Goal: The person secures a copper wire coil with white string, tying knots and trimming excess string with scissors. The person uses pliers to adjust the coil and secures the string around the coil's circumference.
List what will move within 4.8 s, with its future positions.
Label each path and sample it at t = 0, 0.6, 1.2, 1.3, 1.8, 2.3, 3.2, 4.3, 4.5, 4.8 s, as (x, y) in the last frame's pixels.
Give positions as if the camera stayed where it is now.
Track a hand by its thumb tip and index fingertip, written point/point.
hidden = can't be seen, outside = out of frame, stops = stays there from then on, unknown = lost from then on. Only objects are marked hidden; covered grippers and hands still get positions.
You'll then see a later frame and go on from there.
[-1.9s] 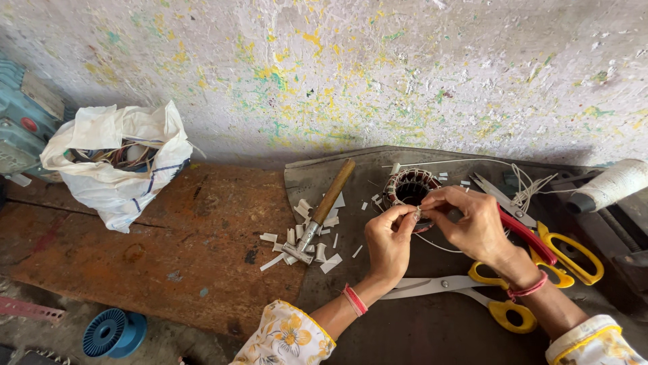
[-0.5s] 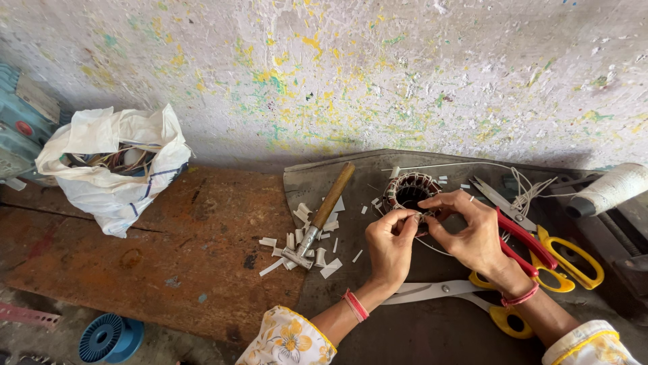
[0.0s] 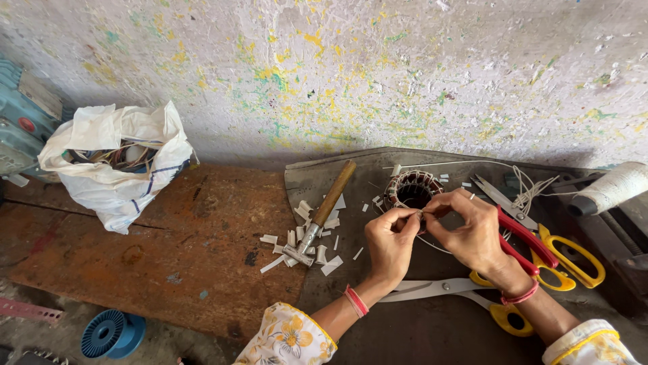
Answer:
right hand: (429, 215)/(432, 204) (426, 217)/(422, 204) (428, 215)/(427, 206) (427, 217)/(426, 204) (426, 217)/(429, 208) (430, 217)/(429, 206) (425, 215)/(427, 209) (438, 208)/(441, 203) (440, 213)/(441, 191) (429, 217)/(427, 205)

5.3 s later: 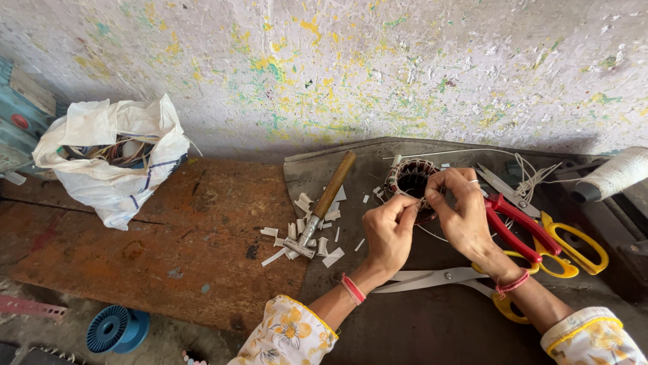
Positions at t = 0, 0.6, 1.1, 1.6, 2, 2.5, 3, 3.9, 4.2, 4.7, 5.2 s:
copper wire coil (motor stator): (414, 186) (415, 190) (426, 192) (420, 188) (416, 189) (417, 189) (416, 188) (418, 187) (416, 188) (422, 195) (426, 197)
white binding string: (421, 202) (426, 211) (430, 212) (420, 209) (420, 209) (422, 210) (426, 212) (428, 212) (424, 211) (427, 212) (436, 209)
left hand: (415, 205)/(416, 205) (421, 219)/(420, 219) (439, 216)/(427, 194) (434, 228)/(418, 224) (434, 222)/(414, 223) (426, 223)/(418, 225) (431, 222)/(427, 221) (423, 223)/(429, 218) (417, 221)/(424, 219) (438, 215)/(427, 191) (433, 207)/(436, 194)
right hand: (430, 194)/(432, 192) (431, 197)/(433, 194) (463, 187)/(455, 176) (424, 209)/(429, 199) (439, 192)/(430, 185) (427, 207)/(430, 197) (432, 198)/(433, 193) (430, 199)/(434, 194) (428, 198)/(431, 194) (486, 259)/(489, 252) (517, 311)/(485, 270)

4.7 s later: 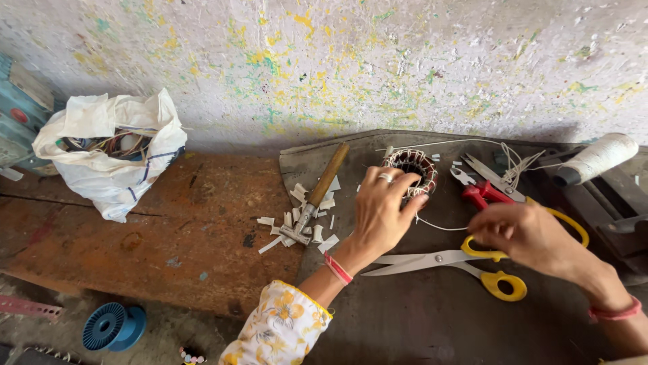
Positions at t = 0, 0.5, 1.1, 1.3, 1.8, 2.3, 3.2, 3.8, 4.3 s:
large yellow-handled scissors: (438, 259) (442, 260) (438, 260) (430, 256) (494, 222) (465, 234) (461, 273) stops
smaller yellow-handled scissors: (508, 191) (508, 191) (508, 191) (508, 191) (508, 191) (508, 191) (508, 191) (508, 189) (459, 173)
white binding string: (416, 193) (425, 190) (408, 190) (406, 188) (403, 183) (394, 179) (402, 183) (408, 186) (420, 187)
left hand: (427, 195)/(415, 173) (422, 189)/(425, 175) (403, 190)/(403, 188) (404, 188)/(402, 186) (398, 183)/(398, 179) (389, 177)/(391, 171) (393, 181)/(395, 177) (402, 185)/(401, 181) (412, 185)/(419, 178)
right hand: (473, 238)/(475, 231) (502, 284)/(472, 248) (511, 280)/(484, 251) (493, 281)/(459, 243) (568, 263)/(534, 221) (551, 268)/(502, 280) (534, 294)/(506, 258) (509, 195)/(518, 184) (466, 177)/(457, 170)

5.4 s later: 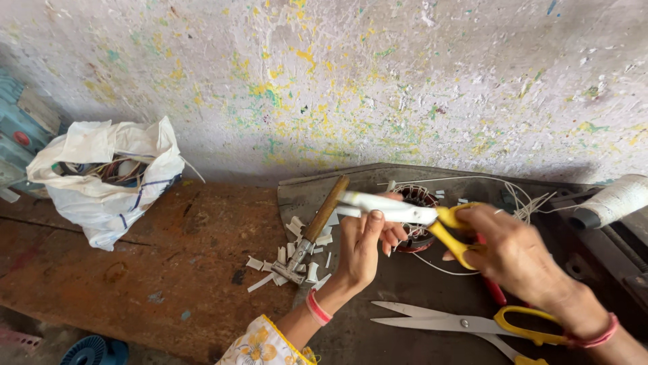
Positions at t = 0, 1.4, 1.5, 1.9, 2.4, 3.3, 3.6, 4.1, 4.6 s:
copper wire coil (motor stator): (413, 217) (419, 228) (420, 231) (418, 230) (419, 229) (420, 226) (420, 226) (417, 222) (421, 216)
smaller yellow-handled scissors: (417, 214) (460, 243) (452, 241) (447, 238) (448, 237) (454, 237) (454, 237) (503, 212) (493, 201)
white binding string: hidden (422, 240) (421, 244) (419, 239) (420, 233) (419, 228) stops
left hand: (375, 211)/(398, 203) (424, 225)/(419, 222) (427, 220)/(421, 219) (427, 219)/(420, 219) (430, 217)/(422, 220) (428, 215)/(419, 218) (428, 216)/(419, 219) (401, 196)/(402, 192) (434, 257)/(398, 206)
right hand: (459, 253)/(459, 214) (512, 311)/(501, 259) (504, 307)/(499, 259) (489, 308)/(480, 243) (487, 307)/(482, 243) (497, 304)/(492, 246) (492, 298)/(488, 247) (537, 285)/(546, 228) (542, 263)/(505, 244)

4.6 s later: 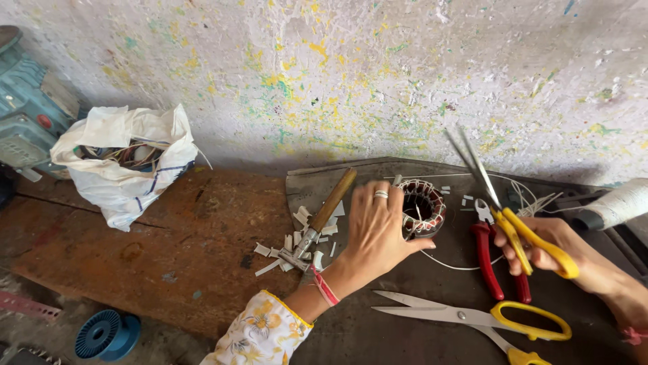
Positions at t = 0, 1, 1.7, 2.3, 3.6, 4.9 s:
copper wire coil (motor stator): (418, 208) (414, 195) stops
smaller yellow-handled scissors: (489, 195) (467, 195) (446, 251) (429, 236) (405, 220) (409, 224)
white binding string: (417, 220) (417, 220) (377, 200) (377, 196) (370, 193) (380, 194)
left hand: (429, 248)/(396, 197) (399, 222)/(401, 146) (377, 201)/(376, 194) (382, 210)/(379, 209) (389, 202)/(387, 206) (392, 200)/(396, 204)
right hand: (534, 255)/(500, 237) (527, 251)/(472, 247) (538, 289)/(492, 298) (493, 278)/(462, 283) (439, 256)/(429, 272) (434, 264)/(421, 274)

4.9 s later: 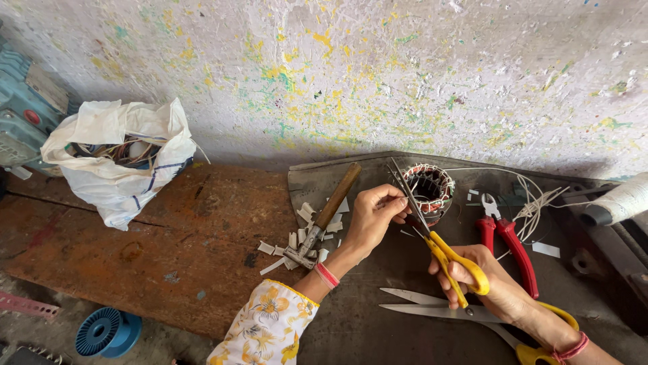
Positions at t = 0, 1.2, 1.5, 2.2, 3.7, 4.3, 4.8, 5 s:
right hand: (450, 265)/(434, 274) (464, 262)/(440, 275) (463, 260)/(440, 274) (462, 259)/(441, 274) (466, 253)/(440, 270) stops

